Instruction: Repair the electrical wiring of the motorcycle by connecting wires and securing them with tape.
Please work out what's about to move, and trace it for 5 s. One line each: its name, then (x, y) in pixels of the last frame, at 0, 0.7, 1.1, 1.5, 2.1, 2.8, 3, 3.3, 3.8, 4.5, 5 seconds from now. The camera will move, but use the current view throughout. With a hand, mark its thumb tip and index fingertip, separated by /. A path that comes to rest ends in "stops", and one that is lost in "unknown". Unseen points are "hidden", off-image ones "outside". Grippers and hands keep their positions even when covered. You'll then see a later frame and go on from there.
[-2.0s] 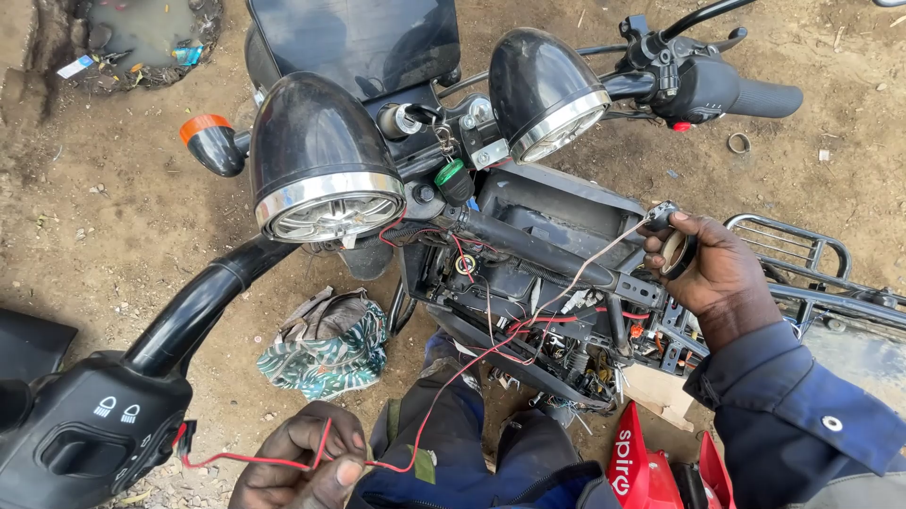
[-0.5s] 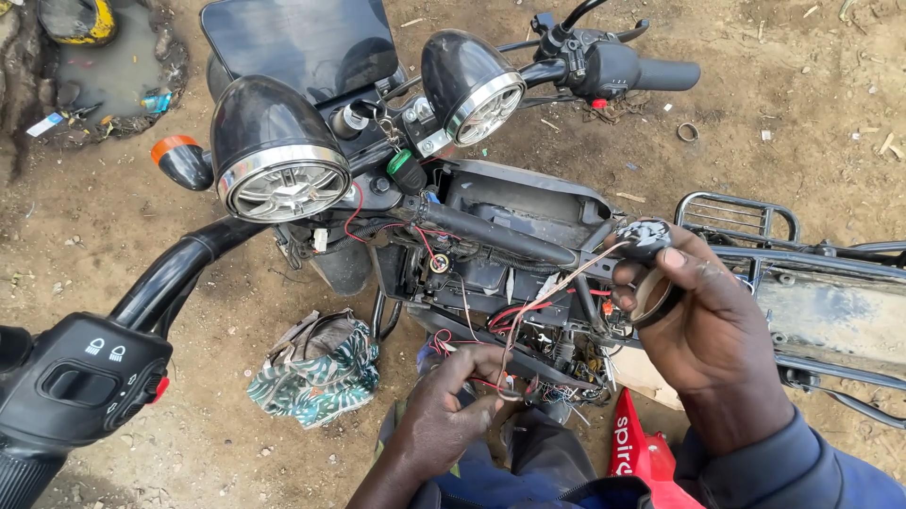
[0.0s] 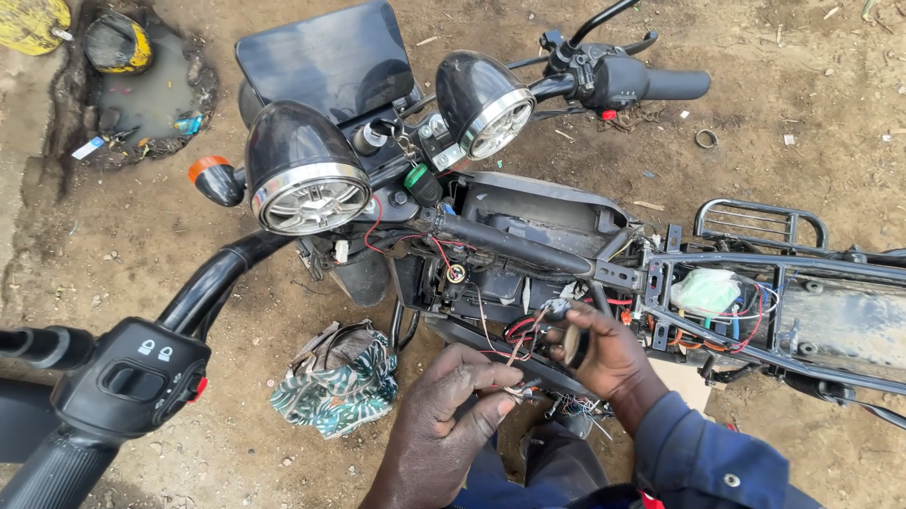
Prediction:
roll of black tape: (575, 345) (529, 338) (527, 341) (528, 316) hidden hidden hidden hidden hidden hidden hidden
red wire lead with small switch: (515, 353) (469, 345) (481, 343) (468, 348) (441, 347) (442, 340) (444, 328) (450, 319) (452, 295) stops
left hand: (510, 396)/(520, 377) (428, 340)/(435, 332) (463, 342)/(465, 342) (430, 348)/(444, 337) (416, 343)/(435, 333) (414, 327)/(431, 315) (417, 315)/(432, 303) (445, 305)/(433, 295) (447, 275)/(442, 274) (446, 271)/(447, 265) (451, 274)/(452, 264)
right hand: (569, 320)/(572, 311) (524, 317)/(524, 300) (521, 322)/(507, 303) (515, 279)/(519, 290) (453, 281)/(458, 285) (464, 278)/(471, 286) (476, 256)/(473, 253) (470, 255)/(470, 248) (462, 266)/(454, 256) (452, 273)/(451, 265) (459, 271)/(455, 265)

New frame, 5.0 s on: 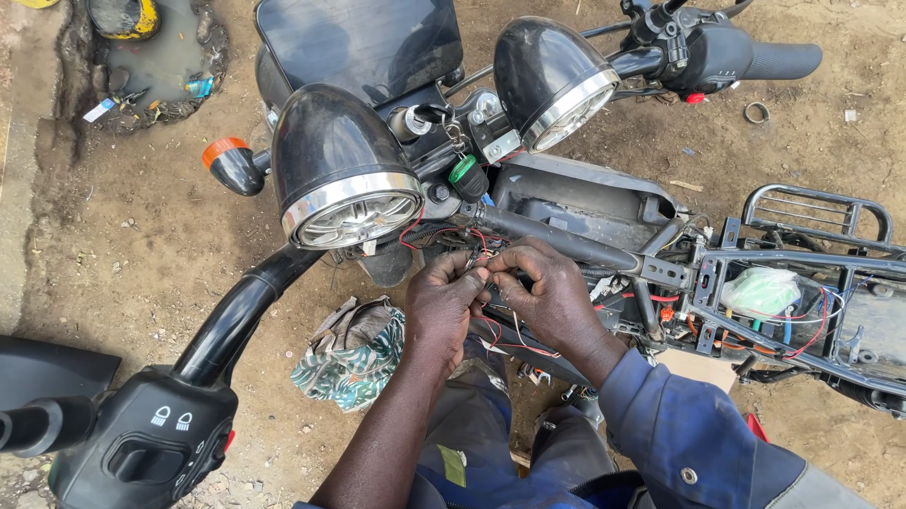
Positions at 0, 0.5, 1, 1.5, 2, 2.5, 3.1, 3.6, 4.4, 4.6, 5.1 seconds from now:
roll of black tape: hidden hidden hidden hidden hidden hidden hidden (524, 276) (608, 287) (630, 290) (686, 298)
red wire lead with small switch: (484, 297) (485, 299) (488, 299) (487, 303) (485, 303) (485, 303) (485, 303) (487, 297) (497, 299) (467, 310) (288, 398)
left hand: (485, 272)/(486, 260) (485, 274)/(490, 263) (491, 275)/(493, 261) (493, 280)/(495, 261) (491, 277)/(499, 259) (492, 275)/(498, 261) (482, 276)/(494, 246) (474, 274)/(479, 248) (482, 303)/(479, 282) (451, 322)/(447, 304) (256, 425)/(269, 406)
right hand: (496, 271)/(492, 265) (498, 273)/(492, 269) (501, 266)/(493, 265) (492, 276)/(498, 271) (503, 267)/(495, 265) (497, 267)/(499, 266) (501, 274)/(502, 269) (519, 250)/(518, 247) (687, 272)/(704, 259) (635, 256)/(652, 248) (740, 240)/(767, 223)

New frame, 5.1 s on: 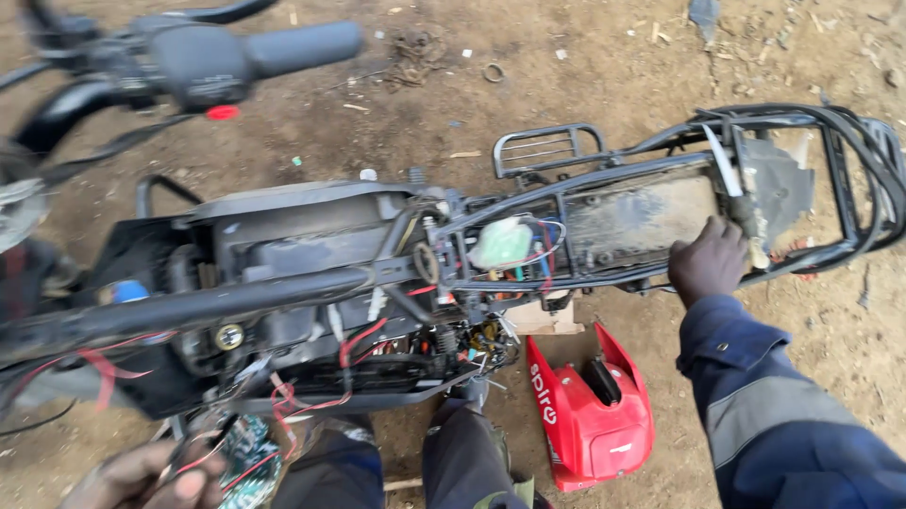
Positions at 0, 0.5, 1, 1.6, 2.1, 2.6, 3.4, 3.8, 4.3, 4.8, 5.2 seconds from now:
knife with taped handle: (736, 195) (609, 164) (576, 231) (551, 362) (476, 295) (485, 294) (474, 288) (447, 304) (445, 296) (469, 277) (501, 305)
red wire lead with small switch: (234, 450) (236, 490) (348, 416) (470, 346) (444, 370) (431, 328) (435, 323) (431, 343) (433, 335) (444, 325) (442, 322)
left hand: (198, 485)/(214, 462) outside/(267, 483) (336, 434)/(342, 415) (449, 341)/(454, 323) (442, 353)/(440, 339) (434, 314)/(437, 291) (439, 307)/(443, 295) (437, 299)/(444, 286) (441, 307)/(446, 297) (438, 301)/(444, 294) (432, 304)/(439, 292)
right hand: (683, 243)/(707, 224) (606, 201)/(633, 165) (566, 254)/(559, 238) (543, 403)/(528, 378) (446, 317)/(451, 294) (449, 315)/(456, 299) (457, 303)/(447, 297) (474, 327)/(459, 305) (465, 322)/(454, 303) (486, 317)/(484, 304) (468, 313)/(465, 289)

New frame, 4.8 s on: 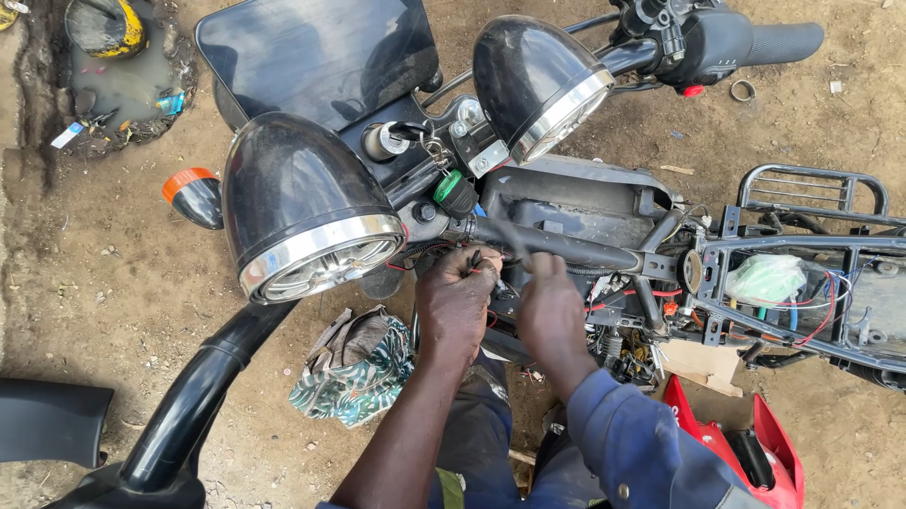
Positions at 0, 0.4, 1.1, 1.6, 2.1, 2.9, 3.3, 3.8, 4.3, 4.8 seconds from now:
knife with taped handle: (515, 246) (557, 268) (513, 247) (592, 268) (550, 249) (568, 251) (550, 240) (494, 256) (496, 254) (552, 267)
red wire lead with small switch: (497, 290) (497, 284) (485, 274) (491, 282) (492, 286) (494, 282) (495, 277) (491, 275) stops
left hand: (491, 265)/(496, 258) (488, 266)/(493, 255) (485, 268)/(494, 262) (480, 274)/(496, 246) (488, 265)/(494, 239) (503, 259)/(499, 248) stops
right hand: (534, 286)/(531, 273) (522, 277)/(519, 252) (500, 264)/(500, 265) (546, 271)/(552, 280) (504, 255)/(506, 242) (512, 269)/(518, 249) (521, 251)/(508, 251) (521, 278)/(506, 276) (512, 273)/(509, 276) (521, 266)/(516, 240)

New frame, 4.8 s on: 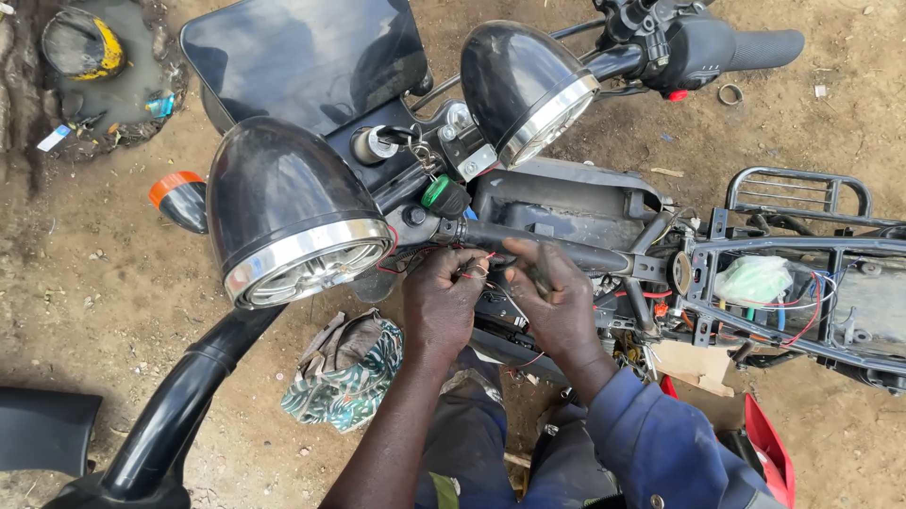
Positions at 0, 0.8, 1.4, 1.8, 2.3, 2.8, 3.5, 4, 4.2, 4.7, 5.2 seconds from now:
knife with taped handle: (541, 271) (547, 253) (730, 293) (721, 266) (726, 285) stops
red wire lead with small switch: (484, 274) (478, 278) (477, 295) (475, 288) (476, 300) (477, 324) (486, 324) (477, 338) stops
left hand: (484, 263)/(486, 253) (481, 270)/(487, 260) (474, 279)/(480, 261) (470, 276)/(470, 254) (463, 299)/(453, 275) (488, 331)/(479, 313) (480, 331)/(483, 314) (460, 314)/(470, 300) (455, 315)/(467, 298) (450, 317)/(461, 294) (459, 312)/(461, 289)
right hand: (511, 270)/(506, 244) (521, 264)/(516, 262) (703, 332)/(733, 305) (712, 299)/(739, 271) (521, 292)/(515, 281) (489, 313)/(481, 316) (494, 323)/(498, 330) (498, 306)/(502, 297) (472, 296)/(490, 262) (500, 239)/(488, 258) (499, 258)/(494, 272)

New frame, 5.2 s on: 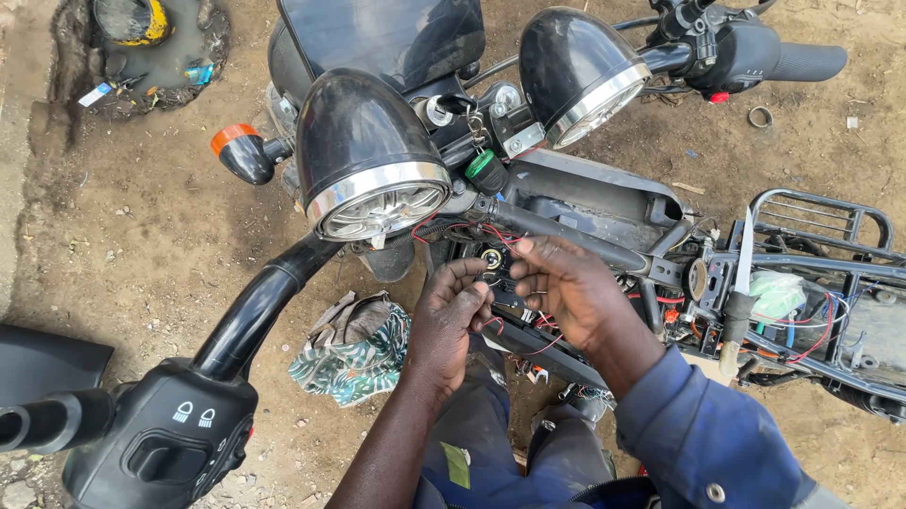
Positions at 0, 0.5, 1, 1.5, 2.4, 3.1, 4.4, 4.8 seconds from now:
red wire lead with small switch: (493, 308) (496, 301) (505, 307) (512, 293) (515, 287) (515, 283) (511, 276) (509, 277)
left hand: (481, 287)/(485, 266) (497, 317)/(496, 277) (502, 291)/(504, 282) (499, 275)/(500, 269) (509, 265)/(506, 260) (514, 266)/(506, 264) (512, 252)/(515, 258) (510, 253)/(513, 256)
right hand: (526, 239)/(518, 253) (512, 292)/(508, 288) (510, 296)/(507, 294) (515, 257)/(523, 239) (522, 276)/(516, 247) (526, 259)/(521, 250) (527, 265)/(524, 250) (517, 259)/(522, 255)

